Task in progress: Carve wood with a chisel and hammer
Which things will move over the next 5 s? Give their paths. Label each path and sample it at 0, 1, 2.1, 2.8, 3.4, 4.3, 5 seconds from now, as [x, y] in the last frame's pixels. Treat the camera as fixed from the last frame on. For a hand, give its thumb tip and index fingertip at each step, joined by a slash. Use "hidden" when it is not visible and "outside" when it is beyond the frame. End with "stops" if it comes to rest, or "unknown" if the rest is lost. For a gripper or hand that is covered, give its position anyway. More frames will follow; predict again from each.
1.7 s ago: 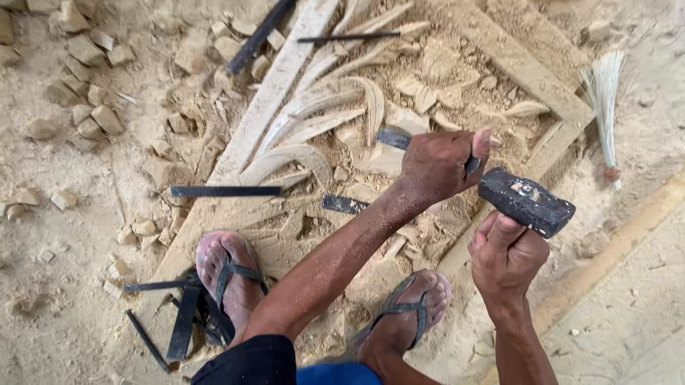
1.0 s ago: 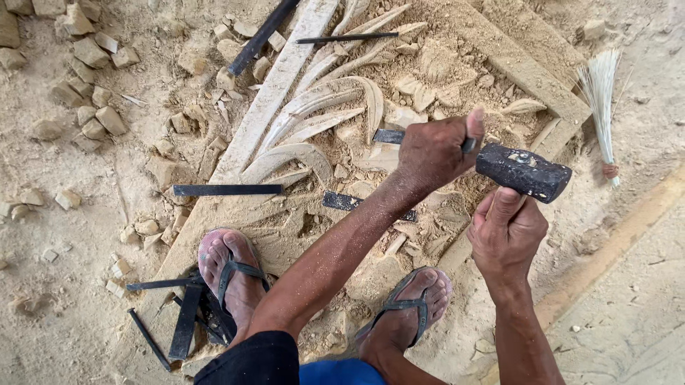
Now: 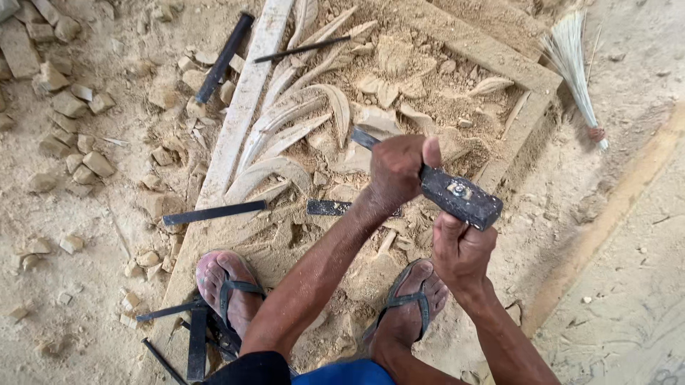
small sledge hammer with wooden handle: [460, 200] [477, 227] [391, 264] [477, 228] [481, 214] [491, 199] [471, 173]
wide flat steel chisel: [383, 151] [328, 302] stops
medium flat steel chisel: [169, 311] [169, 311] [137, 309] [277, 228] [404, 154] [405, 154] [394, 151]
left hand: [438, 151]/[422, 160] [251, 199]/[250, 214] [132, 325]/[146, 316] [456, 184]/[442, 181] [457, 160]/[447, 162] [447, 163]/[446, 162] [435, 164]/[440, 158]
right hand: [446, 217]/[438, 243] [450, 235]/[458, 265] [392, 274]/[395, 265] [456, 235]/[456, 250] [461, 221]/[450, 234] [478, 204]/[454, 217] [468, 187]/[443, 206]

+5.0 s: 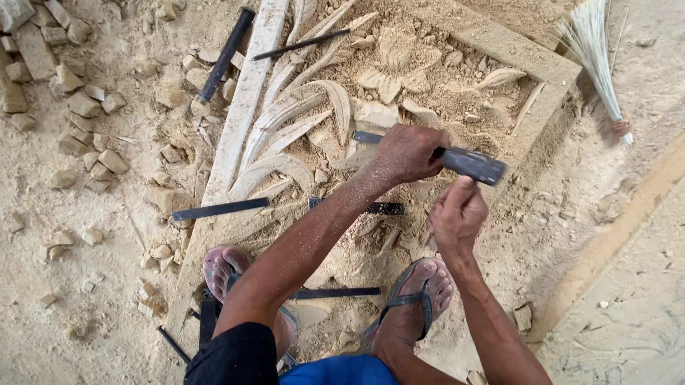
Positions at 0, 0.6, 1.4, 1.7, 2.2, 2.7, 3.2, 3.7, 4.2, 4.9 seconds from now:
small sledge hammer with wooden handle: [471, 168] [477, 178] [477, 218] [494, 221] [499, 217] [549, 209] [535, 179] [485, 136] [488, 115] [476, 114]
medium flat steel chisel: [394, 144] [394, 150] [362, 253] [357, 256] stops
thin narrow steel chisel: [302, 44] [302, 44] [302, 44] [302, 44] [302, 44] [294, 46] [418, 132] [379, 95] [402, 100] [371, 92]
left hand: [436, 157]/[441, 151] [435, 164]/[436, 162] [418, 280]/[409, 261] [386, 193]/[360, 143] [402, 176]/[398, 182] [327, 46]/[325, 38] [463, 120]/[470, 98] [414, 65]/[415, 58] [447, 63]/[447, 55] [403, 57]/[401, 52]
right hand: [466, 183]/[441, 202] [468, 186]/[447, 203] [457, 231]/[453, 245] [469, 233]/[464, 247] [474, 224]/[468, 247] [519, 218]/[512, 234] [511, 188]/[507, 195] [475, 150]/[463, 168] [484, 125]/[461, 154] [474, 123]/[459, 153]

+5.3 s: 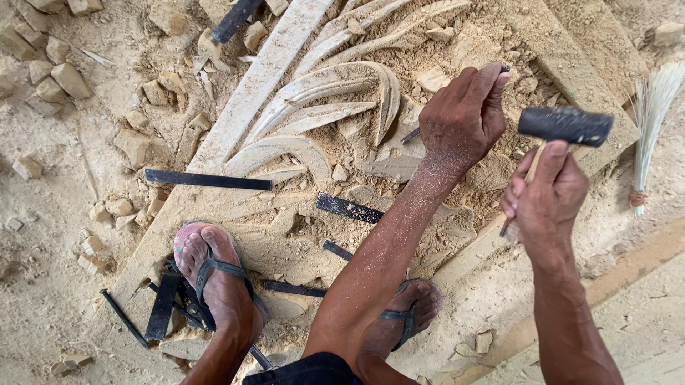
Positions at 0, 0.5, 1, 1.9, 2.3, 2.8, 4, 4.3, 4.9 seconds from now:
small sledge hammer with wooden handle: [563, 129] [593, 48] [607, 77] [591, 141] [554, 171] [525, 217] [428, 290] [394, 294] [329, 265]
thin narrow steel chisel: [452, 107] [456, 110] [463, 120] [464, 138] [465, 152] [452, 173] [398, 190] [381, 173] [375, 165]
left hand: [502, 79]/[500, 69] [503, 86]/[502, 77] [512, 101]/[513, 99] [498, 139]/[508, 134] [502, 162]/[502, 155] [487, 188]/[486, 189] [391, 256]/[375, 229] [372, 231]/[353, 211] [360, 211]/[343, 198]
right hand: [559, 148]/[521, 168] [579, 70]/[547, 118] [597, 93]/[557, 138] [580, 153]/[541, 183] [548, 183]/[516, 207] [523, 231]/[484, 244] [410, 293]/[411, 295] [381, 301]/[405, 287] [343, 263]/[352, 263]

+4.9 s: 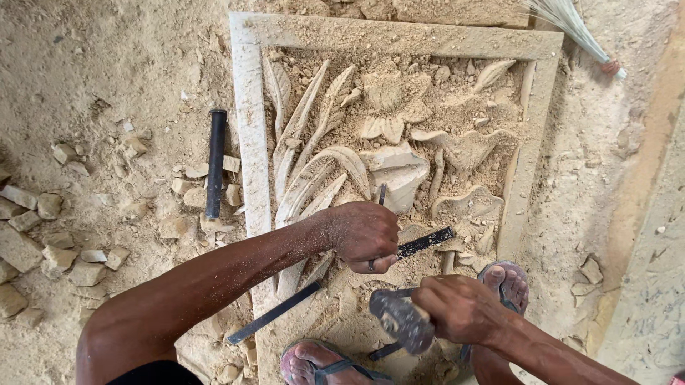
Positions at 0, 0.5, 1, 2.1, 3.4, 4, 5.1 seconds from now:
small sledge hammer with wooden handle: [404, 320] [390, 318] [423, 317] [492, 263] [502, 194] [529, 163] [478, 86]
thin narrow steel chisel: [378, 225] [384, 229] [395, 221] [416, 203] [425, 188] [428, 175] [413, 148]
left hand: [394, 264]/[375, 259] [403, 262]/[382, 259] [424, 255]/[403, 254] [459, 211]/[443, 222] [476, 193]/[462, 181] [475, 174]/[466, 166] [443, 124]/[436, 130]
right hand: [412, 310]/[419, 305] [405, 303]/[414, 294] [431, 290]/[438, 295] [486, 258]/[480, 252] [499, 206]/[497, 236] [520, 176]/[497, 203] [480, 103]/[479, 132]

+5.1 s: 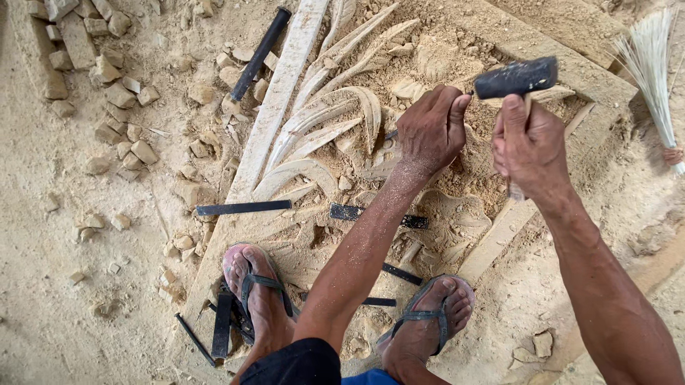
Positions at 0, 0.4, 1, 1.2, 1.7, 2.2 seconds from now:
small sledge hammer with wooden handle: [516, 82] [506, 57] [522, 95] [541, 66] [542, 73] [550, 135]
thin narrow steel chisel: [428, 113] [424, 111] [429, 111] [431, 111] [433, 119] [436, 140]
left hand: [464, 99]/[458, 109] [459, 86]/[456, 93] [466, 78]/[462, 90] [467, 81]/[463, 90] [475, 100]/[467, 109] [483, 132]/[474, 139]
right hand: [509, 98]/[496, 130] [500, 75]/[495, 113] [518, 104]/[501, 139] [537, 80]/[510, 115] [529, 89]/[510, 127] [531, 148]/[506, 175]

